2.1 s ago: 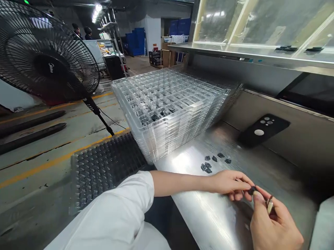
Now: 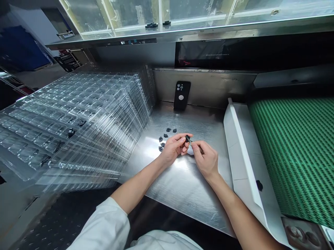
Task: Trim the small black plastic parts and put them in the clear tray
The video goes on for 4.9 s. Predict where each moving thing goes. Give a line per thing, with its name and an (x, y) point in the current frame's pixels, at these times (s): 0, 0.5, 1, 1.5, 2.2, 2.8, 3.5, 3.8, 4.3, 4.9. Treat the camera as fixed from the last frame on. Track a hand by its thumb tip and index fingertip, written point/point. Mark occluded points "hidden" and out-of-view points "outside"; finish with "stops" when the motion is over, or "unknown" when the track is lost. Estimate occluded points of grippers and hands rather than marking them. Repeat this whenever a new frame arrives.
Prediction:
small trimming knife: (199, 148) (202, 148) (201, 148) (202, 148) (190, 152) (195, 150) (199, 149) stops
small black plastic part: (188, 138) (192, 143) (194, 143) (189, 142) (183, 139) (186, 141) (190, 144) stops
left hand: (188, 138)/(192, 136) (192, 141)/(196, 140) (197, 144)/(196, 141) (192, 141)/(190, 140) (184, 138)/(183, 137) (186, 138)/(185, 139) (193, 140)/(189, 146) (190, 142)/(188, 145) (190, 143)/(189, 143) (192, 141)/(190, 141)
right hand: (194, 143)/(192, 148) (193, 143)/(193, 149) (196, 145)/(195, 150) (199, 146)/(197, 149) (188, 151)/(183, 146) (191, 148)/(188, 144) (192, 144)/(190, 145) (193, 144)/(190, 142) stops

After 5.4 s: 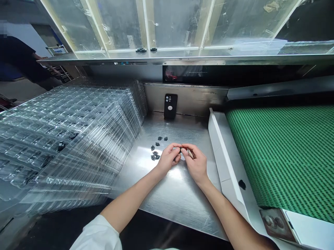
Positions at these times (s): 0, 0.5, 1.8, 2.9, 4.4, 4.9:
right hand: (183, 149)/(182, 146) (181, 151)/(179, 148) (184, 149)/(183, 146) (184, 150)/(182, 156) (184, 149)/(183, 152) (182, 152)/(181, 156)

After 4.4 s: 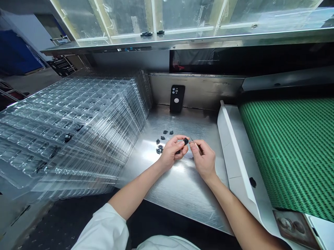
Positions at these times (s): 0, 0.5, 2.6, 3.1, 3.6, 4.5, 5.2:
small trimming knife: (197, 146) (196, 151) (193, 149) (194, 151) (194, 151) (193, 151) (201, 148)
small black plastic part: (171, 133) (171, 133) (171, 133) (171, 133) (171, 133) hidden (184, 136)
left hand: (187, 142)/(188, 140) (190, 144)/(187, 143) (10, 192)/(47, 184) (162, 151)/(156, 147) (166, 132)/(165, 132) (176, 134)/(175, 135) (189, 139)/(187, 132)
right hand: (192, 144)/(190, 147) (189, 147)/(188, 151) (184, 149)/(187, 147) (187, 148)/(187, 149) (187, 148)/(186, 150) (190, 149)/(187, 151) (196, 143)/(193, 139)

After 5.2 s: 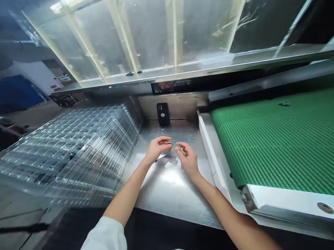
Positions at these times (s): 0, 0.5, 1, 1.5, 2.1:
small trimming knife: (183, 151) (179, 148) (178, 149) (178, 153) (175, 154)
small black plastic part: (169, 144) (171, 148) (171, 151) (171, 151) (168, 153)
left hand: (172, 145)/(171, 140) (169, 149)/(170, 146) (169, 149)/(169, 148) (168, 152)/(171, 145) (167, 155)/(164, 142)
right hand: (177, 148)/(176, 145) (172, 149)/(174, 147) (169, 150)/(174, 150) (171, 151)/(173, 147) (172, 154)/(168, 150)

